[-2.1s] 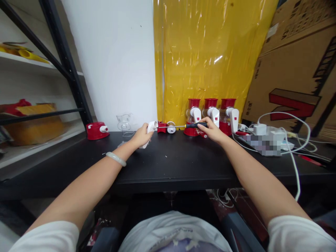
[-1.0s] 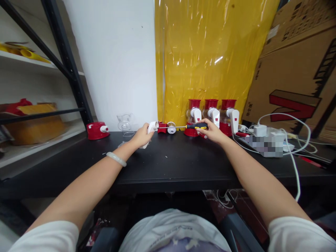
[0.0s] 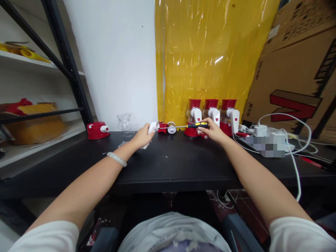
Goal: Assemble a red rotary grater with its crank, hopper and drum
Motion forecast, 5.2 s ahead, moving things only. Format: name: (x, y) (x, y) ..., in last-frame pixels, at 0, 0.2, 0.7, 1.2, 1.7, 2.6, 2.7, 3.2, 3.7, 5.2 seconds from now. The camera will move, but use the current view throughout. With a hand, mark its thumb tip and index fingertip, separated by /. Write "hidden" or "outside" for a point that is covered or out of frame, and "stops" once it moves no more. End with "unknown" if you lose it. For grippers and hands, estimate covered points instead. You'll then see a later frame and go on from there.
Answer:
right hand: (197, 128)/(201, 124) (197, 127)/(201, 126) (198, 124)/(202, 131) (200, 123)/(204, 118) (197, 124)/(200, 124) (196, 131)/(197, 124) (196, 131)/(196, 125) (196, 132)/(195, 125) (196, 131)/(195, 125) (198, 124)/(199, 129)

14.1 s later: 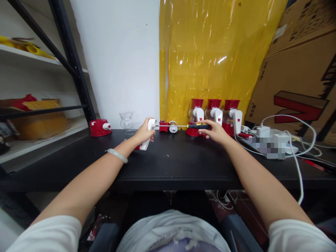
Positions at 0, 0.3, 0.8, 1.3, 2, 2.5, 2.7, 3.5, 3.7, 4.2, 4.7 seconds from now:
right hand: (198, 130)/(197, 123) (198, 129)/(196, 124) (198, 129)/(196, 126) (199, 125)/(201, 132) (197, 130)/(200, 124) (196, 129)/(197, 128) (197, 128)/(200, 133) (195, 131)/(196, 125) (195, 131)/(195, 125) (196, 127)/(199, 133) (196, 130)/(198, 125)

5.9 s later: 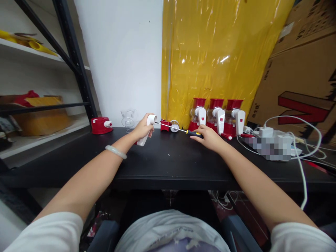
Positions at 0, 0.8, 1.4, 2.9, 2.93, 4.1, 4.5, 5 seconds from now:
left hand: (153, 129)/(155, 117) (154, 131)/(155, 119) (153, 132)/(156, 120) (152, 128)/(154, 116) (152, 128)/(154, 117) (153, 134)/(157, 123) stops

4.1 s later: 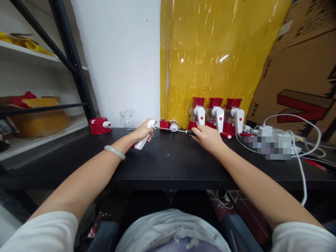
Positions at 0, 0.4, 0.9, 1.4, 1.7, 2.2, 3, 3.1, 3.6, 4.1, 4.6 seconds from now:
right hand: (191, 135)/(194, 133) (189, 137)/(192, 136) (187, 139)/(190, 139) (187, 139)/(190, 139) (188, 137)/(193, 135) (194, 132)/(191, 130) (188, 138)/(190, 135) (187, 138)/(189, 136) (186, 139)/(187, 139) (186, 139)/(188, 140) (186, 139)/(188, 142)

